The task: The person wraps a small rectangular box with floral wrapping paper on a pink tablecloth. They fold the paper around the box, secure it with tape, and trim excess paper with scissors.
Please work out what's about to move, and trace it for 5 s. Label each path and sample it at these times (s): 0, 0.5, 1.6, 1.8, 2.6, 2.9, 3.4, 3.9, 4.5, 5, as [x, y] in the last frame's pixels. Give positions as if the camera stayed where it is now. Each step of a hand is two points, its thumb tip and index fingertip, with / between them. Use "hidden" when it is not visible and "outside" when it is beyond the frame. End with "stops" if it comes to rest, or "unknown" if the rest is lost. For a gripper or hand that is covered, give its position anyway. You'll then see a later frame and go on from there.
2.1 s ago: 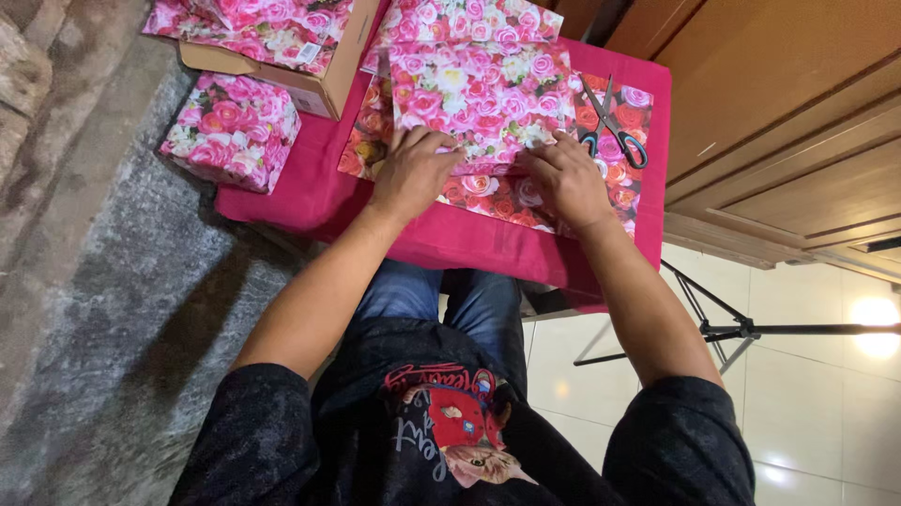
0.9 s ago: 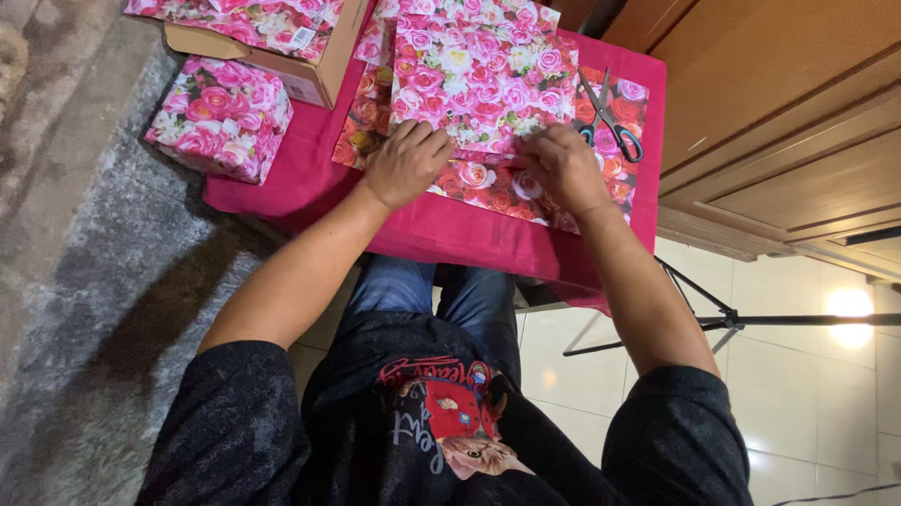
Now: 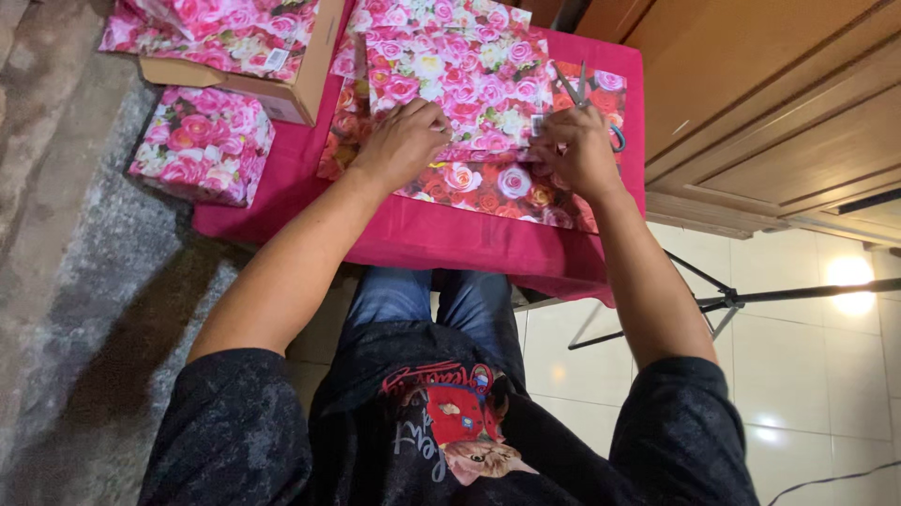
box in pink floral wrapping paper: [459, 93] [457, 93] [449, 74] [455, 67] [455, 86] [453, 89] [453, 85] stops
left hand: [440, 149]/[445, 143] [441, 149]/[446, 145] [432, 142]/[441, 127] [431, 143]/[442, 133] [432, 144]/[433, 140] [402, 148]/[401, 142] [400, 151]/[400, 142] [405, 158]/[398, 154] [444, 146]/[439, 144] [461, 145]/[458, 144]
right hand: [537, 148]/[541, 136] [492, 144]/[532, 109] [383, 96]/[390, 88] [383, 73]/[389, 69] [455, 150]/[459, 143] [452, 144]/[458, 139] [454, 149]/[457, 143] [455, 145]/[462, 142] [474, 140]/[471, 130] [477, 154]/[477, 145]

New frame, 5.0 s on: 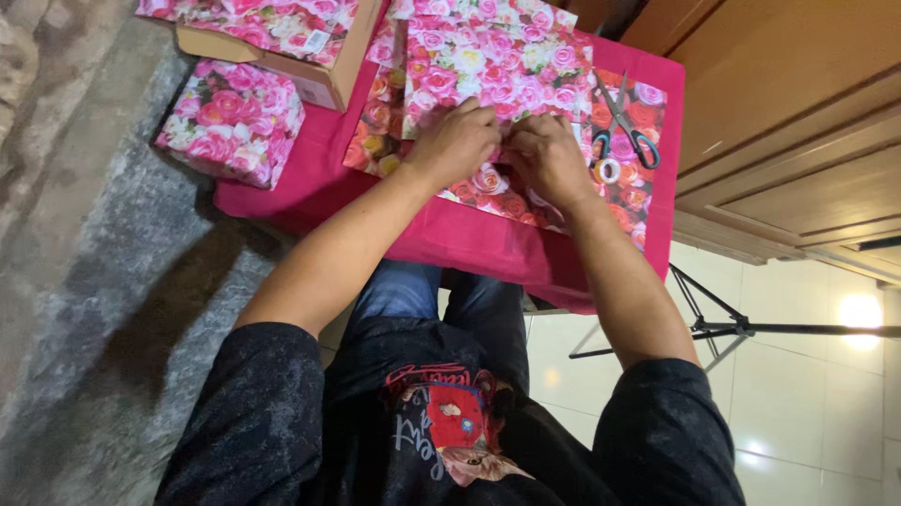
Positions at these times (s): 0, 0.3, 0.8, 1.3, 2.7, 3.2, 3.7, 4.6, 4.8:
small yellow tape roll: [608, 170] [608, 170] [613, 174] [570, 144] [509, 161] [507, 162] [505, 172] [501, 170] [500, 164]
left hand: [492, 147]/[489, 145] [492, 147]/[493, 145] [495, 149]/[501, 142] [492, 150]/[499, 142] [497, 147]/[507, 133] [497, 147]/[503, 142] [499, 150]/[497, 147] stops
right hand: [507, 157]/[508, 148] [519, 150]/[523, 137] [599, 171]/[612, 170] [561, 163]/[574, 151] [506, 175]/[515, 170] [503, 178]/[513, 175] [497, 181]/[514, 185] [495, 182]/[506, 182] [592, 155]/[602, 140]

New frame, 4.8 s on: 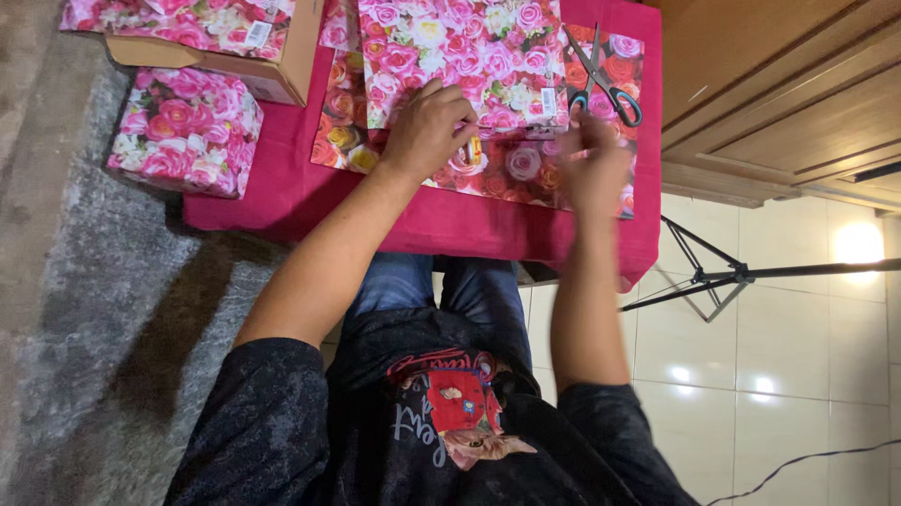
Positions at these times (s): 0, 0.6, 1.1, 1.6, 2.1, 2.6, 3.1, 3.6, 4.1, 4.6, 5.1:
black and teal handled scissors: [595, 77] [587, 84] [589, 84] [592, 84] [672, 99] [570, 145] [554, 138] [554, 140] [540, 135] stops
left hand: [474, 130]/[466, 125] [476, 145]/[461, 131] [479, 152]/[467, 127] [477, 157]/[467, 127] [476, 156]/[466, 128] stops
right hand: [567, 128]/[576, 111] [604, 108]/[635, 110] [585, 115]/[614, 119] [591, 116]/[621, 109] [658, 96]/[670, 86] [593, 157]/[592, 150] [582, 150]/[580, 141] [579, 152]/[570, 134] [559, 147]/[560, 127] [565, 143]/[562, 128] [561, 153]/[561, 132]

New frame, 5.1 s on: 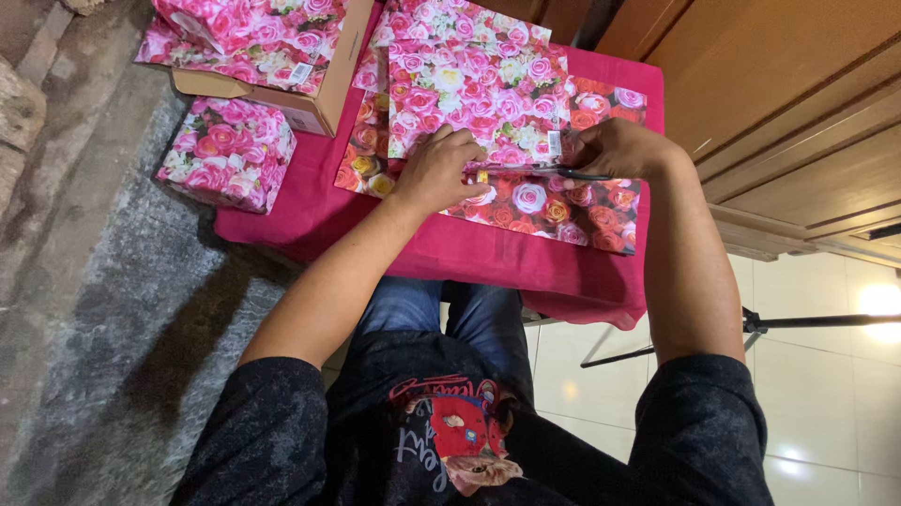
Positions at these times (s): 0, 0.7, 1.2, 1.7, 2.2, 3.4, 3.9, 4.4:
small yellow tape roll: [481, 177] [483, 178] [478, 178] [480, 178] [478, 180] [476, 180] [498, 192] [520, 203]
black and teal handled scissors: [552, 170] [553, 174] [569, 176] [609, 127] [600, 142] stops
left hand: [483, 191]/[480, 161] [484, 193]/[481, 161] [482, 193]/[480, 159] [480, 197]/[480, 160] [479, 197]/[477, 161] [468, 187]/[478, 159] [480, 196]/[476, 159] [478, 166]/[471, 160]
right hand: [570, 189]/[571, 170] [571, 187]/[574, 173] [593, 196]/[594, 180] [615, 141]/[637, 138] [518, 149]/[530, 109] [472, 177]/[485, 179] [508, 191]/[523, 195] [529, 157]/[542, 156]

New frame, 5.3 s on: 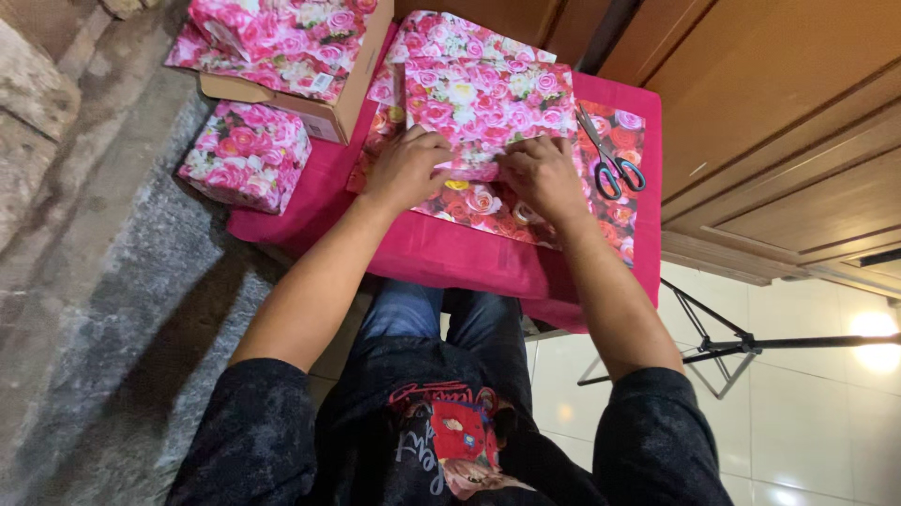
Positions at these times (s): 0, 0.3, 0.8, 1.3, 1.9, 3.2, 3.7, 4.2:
small yellow tape roll: [525, 212] [525, 212] hidden hidden [521, 197] [529, 179] [520, 172] [518, 175]
left hand: [452, 174]/[452, 161] [454, 170]/[453, 164] [452, 167]/[453, 160] [458, 163]/[449, 160] [462, 161]/[456, 158] [526, 195]/[526, 174] [517, 178]/[516, 156] [506, 177]/[511, 160]
right hand: [503, 170]/[503, 163] [489, 175]/[486, 162] [474, 172]/[479, 165] [473, 171]/[480, 164] [517, 211]/[523, 201] [523, 201]/[531, 186] [522, 197]/[540, 180] [534, 184]/[524, 181]

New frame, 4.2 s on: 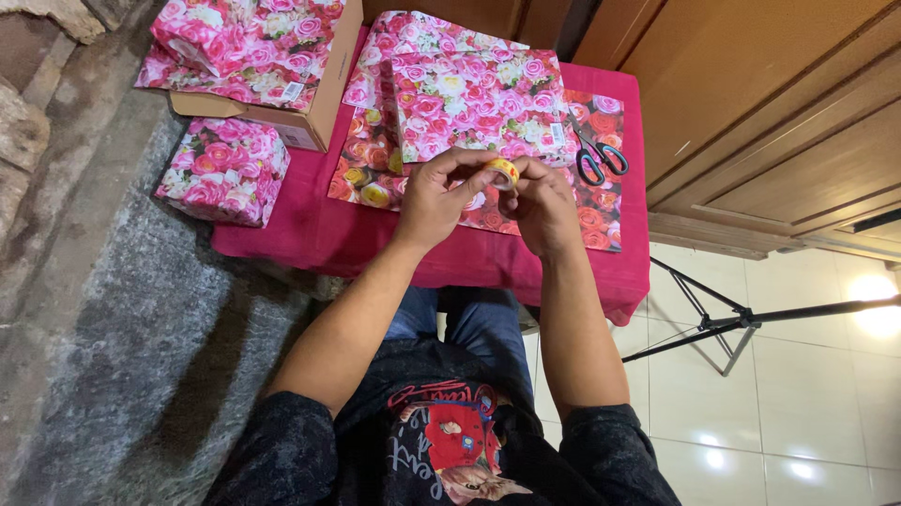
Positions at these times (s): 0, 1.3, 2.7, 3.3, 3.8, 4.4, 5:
small yellow tape roll: [501, 173] [499, 166] [475, 196] [471, 185] [467, 196] [493, 146] [498, 141]
left hand: [489, 176]/[493, 158] [483, 157]/[491, 153] [478, 170]/[486, 188] [474, 171]/[477, 188] [485, 190]/[474, 202] [498, 169]/[498, 112] [507, 151]/[502, 137]
right hand: [519, 181]/[508, 178] [510, 171]/[498, 175] [492, 189]/[488, 192] [492, 186]/[487, 172] [486, 206]/[483, 196] [518, 141]/[523, 141] [518, 129]/[521, 131]

